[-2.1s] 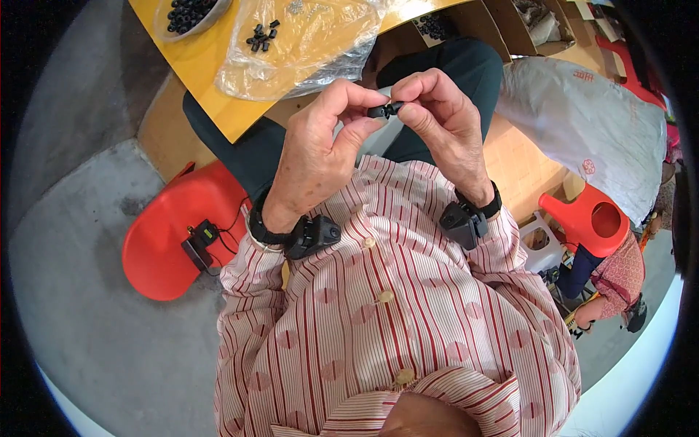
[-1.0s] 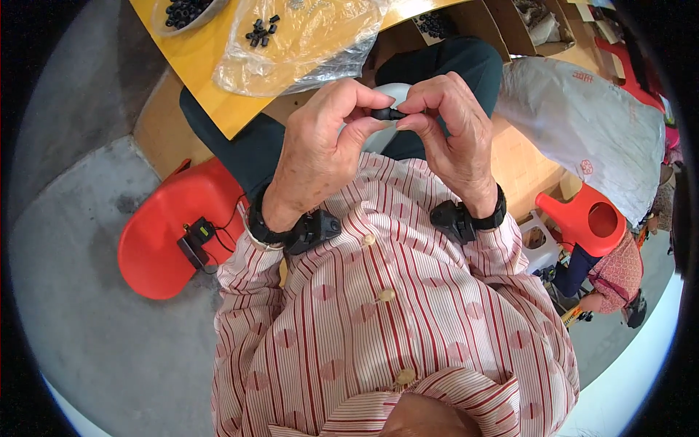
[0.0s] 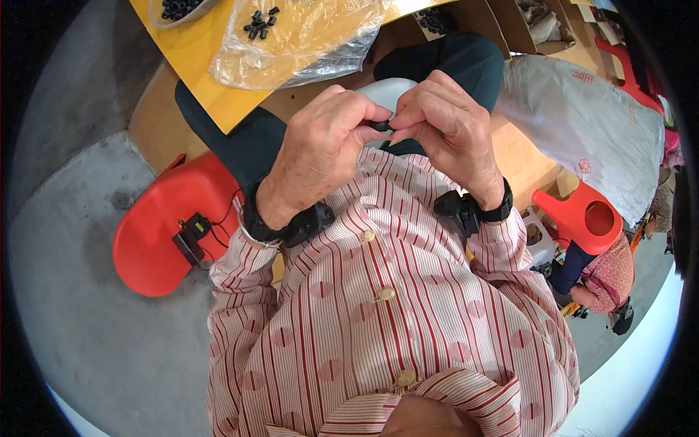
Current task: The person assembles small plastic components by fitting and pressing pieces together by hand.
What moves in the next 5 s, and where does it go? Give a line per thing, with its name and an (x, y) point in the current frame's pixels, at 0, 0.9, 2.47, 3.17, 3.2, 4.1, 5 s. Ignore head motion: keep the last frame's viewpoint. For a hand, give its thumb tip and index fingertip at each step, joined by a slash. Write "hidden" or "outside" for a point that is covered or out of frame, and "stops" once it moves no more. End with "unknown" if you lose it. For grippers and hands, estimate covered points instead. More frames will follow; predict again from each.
black plastic cap: (379, 126) (373, 124) (378, 156) (372, 153) (371, 153) (381, 136) (388, 133)
small black plastic insert: (390, 127) (383, 128) (387, 160) hidden hidden (390, 138) hidden
left hand: (373, 131)/(380, 113) (362, 133)/(371, 116) (377, 161)/(380, 148) (371, 157)/(378, 146) (370, 157)/(378, 145) (375, 146)/(380, 131) (370, 130)/(379, 125)
right hand: (399, 130)/(406, 121) (384, 133)/(402, 116) (389, 170)/(379, 156) (380, 161)/(381, 160) (380, 159)/(381, 159) (405, 129)/(381, 146) (401, 109)/(377, 149)

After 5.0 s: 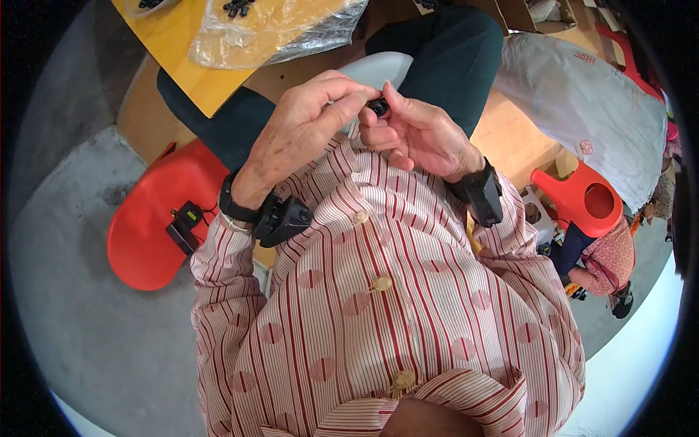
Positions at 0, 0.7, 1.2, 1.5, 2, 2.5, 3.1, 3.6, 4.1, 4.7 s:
black plastic cap: (378, 106) (374, 116) (366, 135) (362, 138) (359, 124) (355, 113) (366, 105) (370, 108) (371, 116) (374, 131)
small black plastic insert: hidden hidden hidden hidden hidden (368, 113) (382, 105) (387, 109) (385, 120) (384, 133)
left hand: (357, 102)/(369, 98) (382, 148)/(393, 99) (376, 162)/(393, 112) (349, 140)/(370, 118) (350, 124)/(366, 111) (357, 119)/(365, 106) (367, 117)/(372, 97) (370, 121)/(371, 95) (367, 123)/(363, 103) (361, 132)/(367, 119)
right hand: (391, 80)/(367, 123) (387, 114)/(366, 138) (367, 148)/(360, 142) (367, 140)/(346, 131) (367, 125)/(351, 132) (367, 118)/(377, 99) (383, 114)/(389, 94) (385, 112)/(394, 102) (382, 127)/(394, 111) (381, 135)/(390, 129)

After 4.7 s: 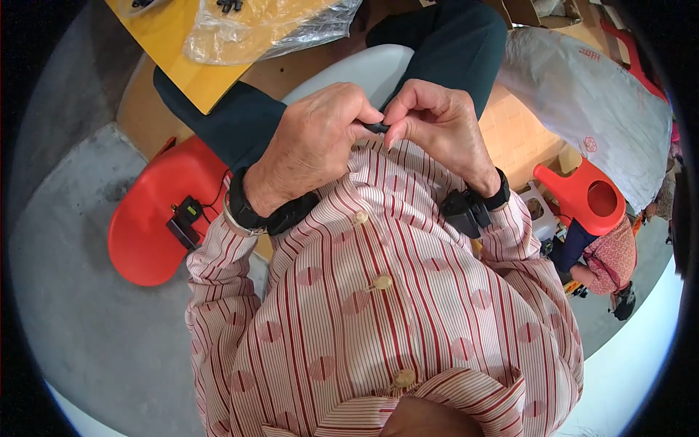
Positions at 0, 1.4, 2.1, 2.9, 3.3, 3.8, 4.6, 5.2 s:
black plastic cap: (374, 127) (367, 116) (375, 109) (339, 91) (334, 92) (337, 88) (367, 92) (358, 105)
left hand: (361, 128)/(366, 114) (365, 121)/(364, 108) (367, 116)/(377, 100) (328, 97)/(333, 82) (323, 98)/(328, 83) (326, 95)/(331, 80) (356, 99)/(359, 85) (347, 113)/(353, 97)
right hand: (381, 131)/(390, 125) (380, 112)/(374, 125) (393, 105)/(381, 120) (381, 108)/(389, 98) (371, 128)/(390, 124) (375, 122)/(381, 106) (407, 103)/(410, 100) (422, 132)/(428, 120)

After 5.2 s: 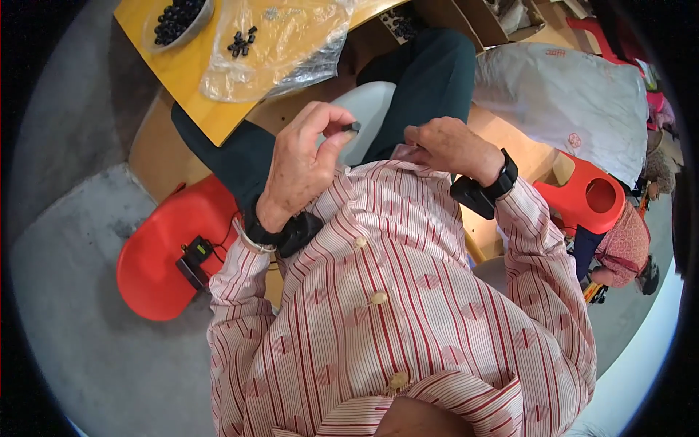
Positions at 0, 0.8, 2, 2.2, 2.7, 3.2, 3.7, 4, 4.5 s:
black plastic cap: (352, 127) (324, 133) (284, 122) (278, 137) (368, 127) (349, 174) (349, 174) (347, 184) (351, 196)
small black plastic insert: hidden hidden hidden hidden hidden hidden (373, 188) (366, 193) (366, 201)
left hand: (342, 135)/(346, 120) (318, 137)/(318, 128) (277, 129)/(276, 121) (274, 144)/(272, 135) (353, 147)/(352, 123) (345, 182)/(352, 168) (341, 182)/(341, 163) (338, 186)/(336, 172) (343, 196)/(344, 191)
right hand: (415, 153)/(419, 142) (510, 58)/(511, 52) (571, 100)/(560, 76) (583, 107)/(569, 81) (530, 254)/(556, 232) (375, 179)/(394, 164) (370, 191)/(395, 177) (368, 194)/(385, 182) (366, 205)/(376, 191)

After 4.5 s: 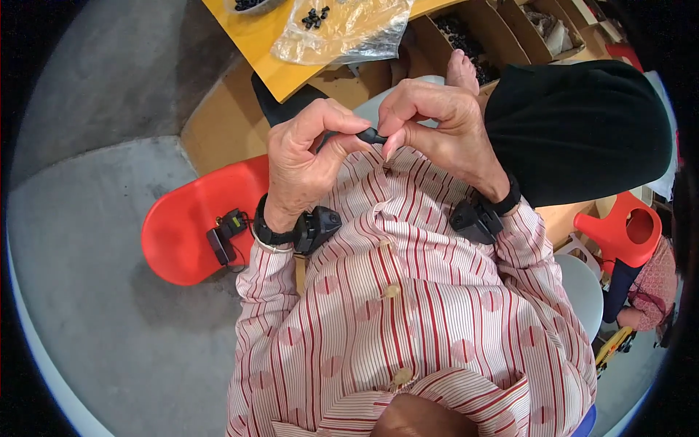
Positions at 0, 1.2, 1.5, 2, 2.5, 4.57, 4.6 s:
black plastic cap: (368, 134) (357, 157) (358, 158) (356, 159) (354, 158) (367, 150) (367, 151)
small black plastic insert: (381, 140) (360, 170) (361, 169) (360, 169) (358, 166) (374, 157) (374, 157)
left hand: (362, 136)/(361, 125) (355, 158)/(356, 150) (351, 156)/(356, 150) (348, 159)/(351, 153) (349, 161)/(349, 151) (361, 152)/(359, 144) (363, 152)/(360, 144)
right hand: (381, 145)/(391, 131) (356, 184)/(363, 148) (363, 182)/(361, 151) (361, 181)/(358, 156) (359, 173)/(363, 158) (374, 159)/(378, 145) (375, 159)/(378, 144)

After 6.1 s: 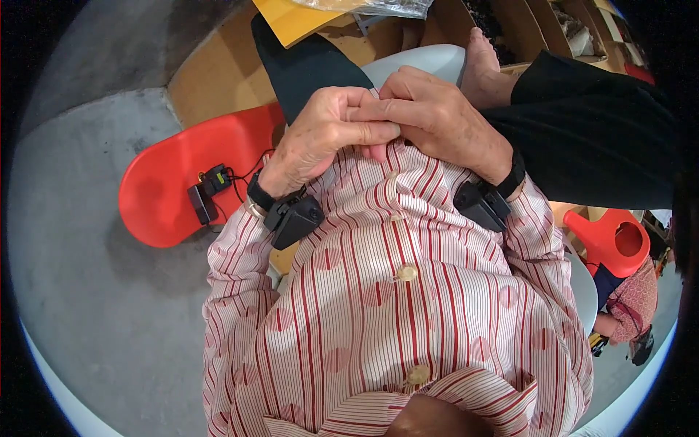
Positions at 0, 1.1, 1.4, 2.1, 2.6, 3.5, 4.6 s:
black plastic cap: hidden (373, 103) (375, 97) (376, 102) (386, 105) hidden (390, 134)
left hand: (388, 132)/(386, 128) (363, 96)/(372, 91) (367, 93)/(370, 77) (371, 104)/(365, 80) (388, 116)/(378, 84) (392, 125)/(398, 100) (385, 128)/(384, 106)
right hand: (388, 130)/(371, 108) (374, 118)/(361, 87) (374, 115)/(360, 81) (373, 121)/(384, 90) (377, 134)/(395, 102) (377, 140)/(390, 120) (376, 151)/(389, 121)

